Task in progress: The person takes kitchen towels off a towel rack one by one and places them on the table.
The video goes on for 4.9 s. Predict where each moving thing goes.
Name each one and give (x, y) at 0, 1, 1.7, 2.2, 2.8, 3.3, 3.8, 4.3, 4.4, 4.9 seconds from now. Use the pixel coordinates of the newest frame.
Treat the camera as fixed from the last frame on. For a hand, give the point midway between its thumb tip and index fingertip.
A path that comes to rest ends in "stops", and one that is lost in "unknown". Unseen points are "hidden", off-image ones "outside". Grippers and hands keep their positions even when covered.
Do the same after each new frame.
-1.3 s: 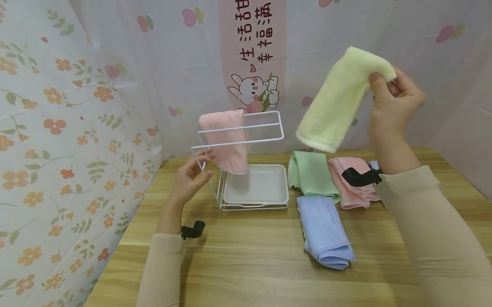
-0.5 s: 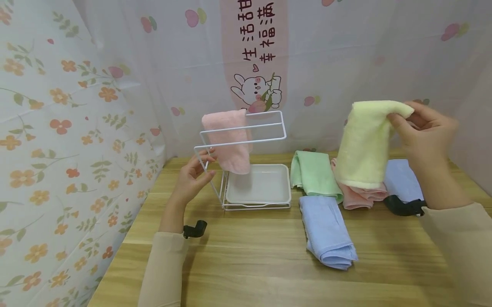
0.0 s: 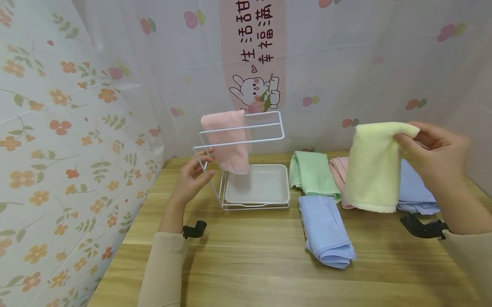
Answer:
yellow towel: (375, 166) (384, 234) (364, 222) (364, 222) (366, 223) (369, 226) (369, 227) (369, 225) (368, 225) (364, 228)
right hand: (402, 132) (401, 191) (382, 186) (376, 184) (376, 190) (377, 196) (375, 198) (377, 194) (379, 194) (379, 176)

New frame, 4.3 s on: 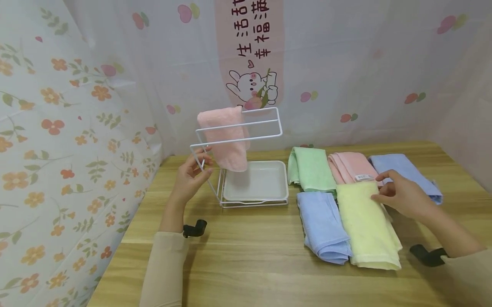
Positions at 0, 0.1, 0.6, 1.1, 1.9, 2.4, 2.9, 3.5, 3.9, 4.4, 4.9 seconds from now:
yellow towel: (367, 224) (367, 224) (350, 241) stops
pink towel: (225, 137) (225, 137) (225, 137) (225, 137) (225, 137) (225, 137) (226, 138) (228, 136) (230, 133) (232, 128) (234, 118)
right hand: (377, 190) (378, 190) (378, 172) (344, 147) (271, 107) (240, 105) (232, 113) (239, 117) (236, 110) (236, 103) (241, 89)

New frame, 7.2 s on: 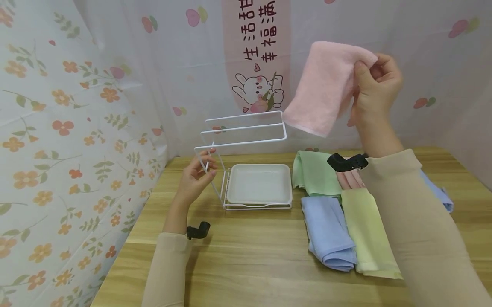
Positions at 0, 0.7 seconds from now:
pink towel: (324, 86) (353, 126)
right hand: (362, 58) (385, 92)

